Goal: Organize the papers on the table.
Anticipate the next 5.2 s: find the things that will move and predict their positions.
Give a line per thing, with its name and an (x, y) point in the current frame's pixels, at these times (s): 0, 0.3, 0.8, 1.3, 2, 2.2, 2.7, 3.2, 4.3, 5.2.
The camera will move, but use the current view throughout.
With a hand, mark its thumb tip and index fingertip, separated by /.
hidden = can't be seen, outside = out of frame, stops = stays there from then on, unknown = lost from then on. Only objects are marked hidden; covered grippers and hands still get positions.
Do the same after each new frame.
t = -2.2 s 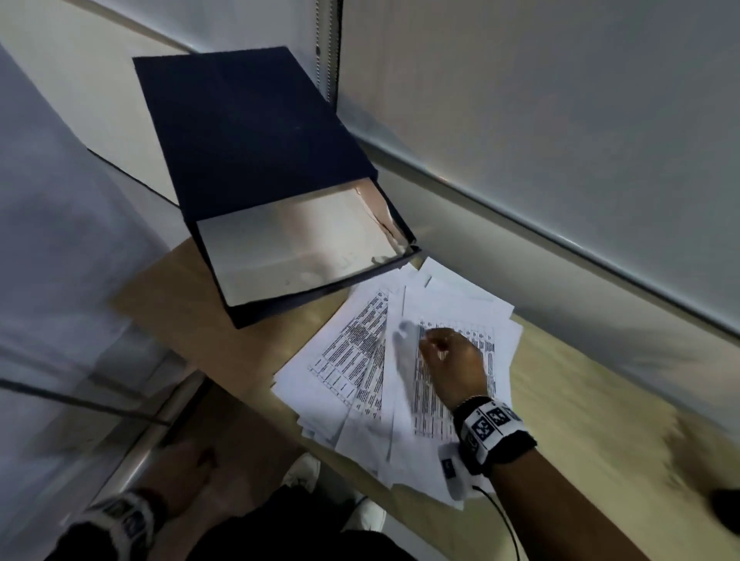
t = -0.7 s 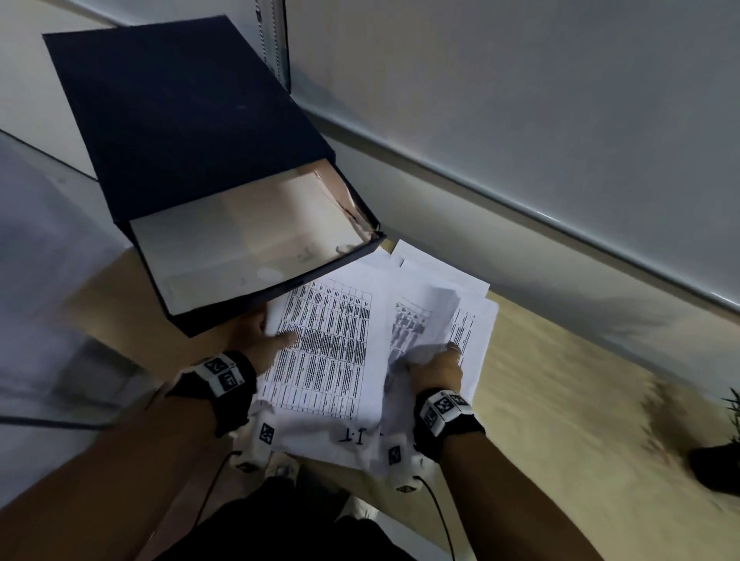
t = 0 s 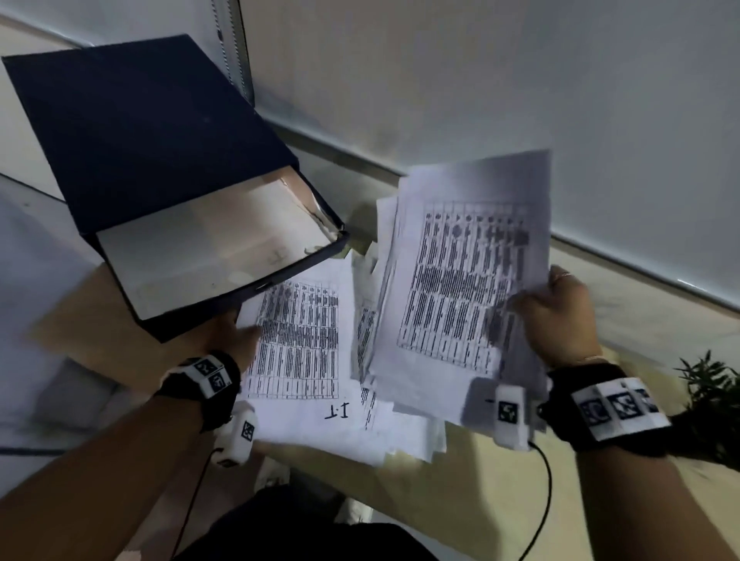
stack of printed white papers: (399, 318) (393, 341) (372, 357) (443, 259) (409, 228) (414, 230) (413, 228) (387, 329) (328, 344) (332, 347)
left hand: (268, 323)/(251, 313) (313, 339)/(294, 328) (335, 347)/(324, 325) (370, 296)/(363, 278) (334, 252)/(341, 245) (337, 248)/(345, 233) (346, 241)/(349, 238) (346, 313)/(331, 308) (285, 321)/(271, 291) (278, 327)/(266, 293)
right hand: (518, 300)/(518, 289) (462, 336)/(461, 326) (427, 359)/(435, 350) (456, 300)/(464, 292) (356, 368)/(398, 354) (409, 367)/(430, 363) (410, 374)/(435, 379) (537, 333)/(560, 347) (394, 347)/(434, 346) (431, 337)/(443, 341)

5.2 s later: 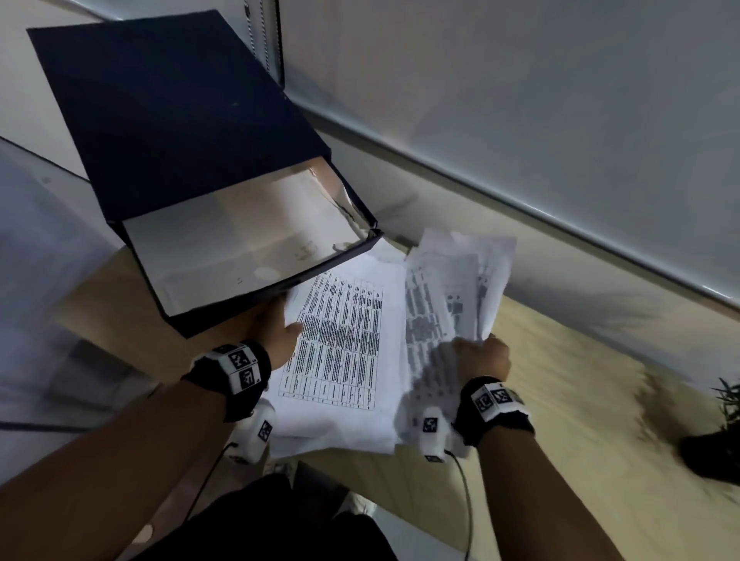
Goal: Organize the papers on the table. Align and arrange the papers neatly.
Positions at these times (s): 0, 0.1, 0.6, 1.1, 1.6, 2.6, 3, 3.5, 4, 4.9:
stack of printed white papers: (353, 345) (367, 349) (444, 324) (379, 362) (373, 361) (407, 370) (470, 299) (475, 301) (477, 309) (486, 308)
left hand: (300, 322)/(288, 286) (306, 329)/(295, 298) (354, 335)/(338, 317) (350, 328)/(319, 308) (333, 335)/(317, 303) (373, 334)/(350, 331) (406, 297)/(415, 262) (428, 288)/(407, 246) (430, 288)/(409, 250) (420, 206)/(433, 202)
right hand: (456, 341)/(467, 346) (500, 334)/(506, 337) (596, 290)/(601, 309) (441, 364)/(439, 363) (460, 357)/(476, 368) (444, 373)/(467, 363) (509, 316)/(531, 299) (520, 304)/(538, 289) (584, 273)/(626, 263) (614, 289)/(607, 279)

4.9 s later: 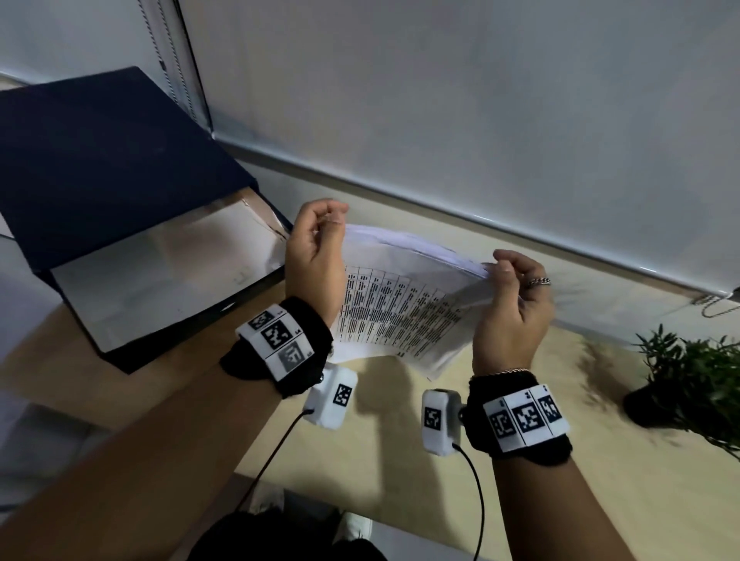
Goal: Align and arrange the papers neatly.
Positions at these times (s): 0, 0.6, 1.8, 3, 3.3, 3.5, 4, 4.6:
stack of printed white papers: (405, 298) (409, 298) (410, 299) (417, 290) (405, 313) (411, 322) (403, 325) (404, 330)
left hand: (333, 217)/(344, 212) (366, 250)/(351, 232) (380, 269)/(353, 242) (342, 261)/(334, 250) (341, 312)/(334, 304) (336, 309)/(332, 305) (335, 285)/(343, 279) (344, 315)/(341, 304)
right hand: (505, 265)/(499, 257) (458, 290)/(470, 280) (455, 280)/(493, 253) (500, 307)/(512, 312) (480, 325)/(497, 309) (492, 320)/(495, 311) (482, 321)/(492, 289) (479, 331)/(484, 325)

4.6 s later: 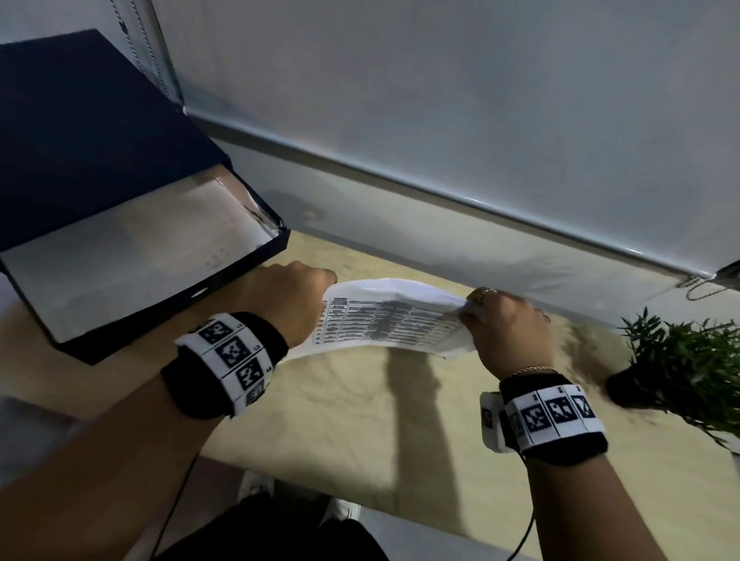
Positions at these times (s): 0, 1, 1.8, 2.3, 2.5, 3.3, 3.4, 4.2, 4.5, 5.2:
stack of printed white papers: (387, 316) (405, 246) (387, 283) (394, 288) (400, 288) (411, 306) (404, 309) (367, 364) (367, 359) (394, 314)
left hand: (325, 300)/(321, 290) (333, 256)/(325, 235) (348, 219)/(330, 191) (356, 235)/(329, 196) (389, 252)/(394, 221) (335, 303)/(333, 295) (331, 315)/(331, 299) (299, 337)/(280, 328) (298, 341)/(277, 330) (319, 325)/(307, 303)
right hand: (464, 316)/(470, 311) (446, 279)/(451, 273) (437, 271)/(460, 253) (438, 288)/(441, 299) (428, 273)/(434, 270) (463, 339)/(470, 325) (453, 348)/(456, 351) (443, 376)/(463, 361) (448, 377)/(451, 367) (449, 352)/(464, 348)

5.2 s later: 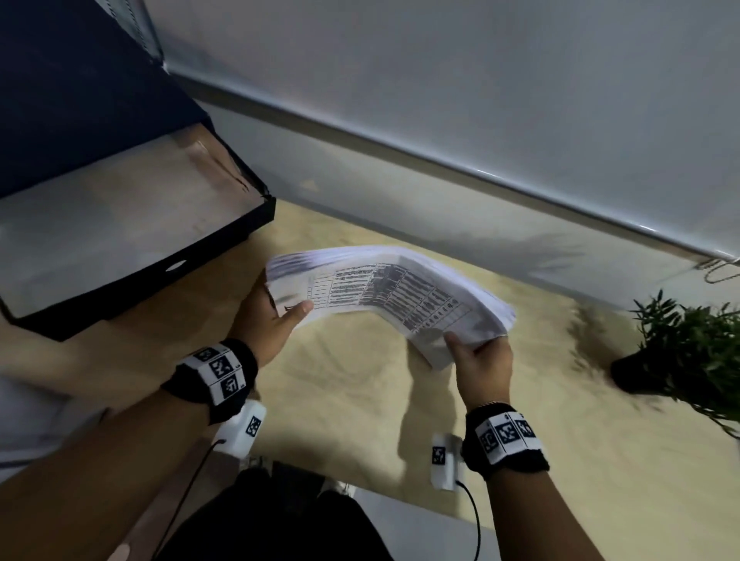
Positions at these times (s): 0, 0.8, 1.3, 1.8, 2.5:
stack of printed white papers: (391, 291) (381, 295) (384, 296) (354, 354) (354, 348)
left hand: (310, 302)/(299, 278) (306, 274)/(287, 253) (305, 289)/(299, 277) (290, 318)/(259, 303) (273, 309)/(261, 304)
right hand: (448, 333)/(465, 328) (471, 305)/(480, 292) (454, 321)/(464, 339) (432, 358)/(444, 353) (429, 356)/(430, 354)

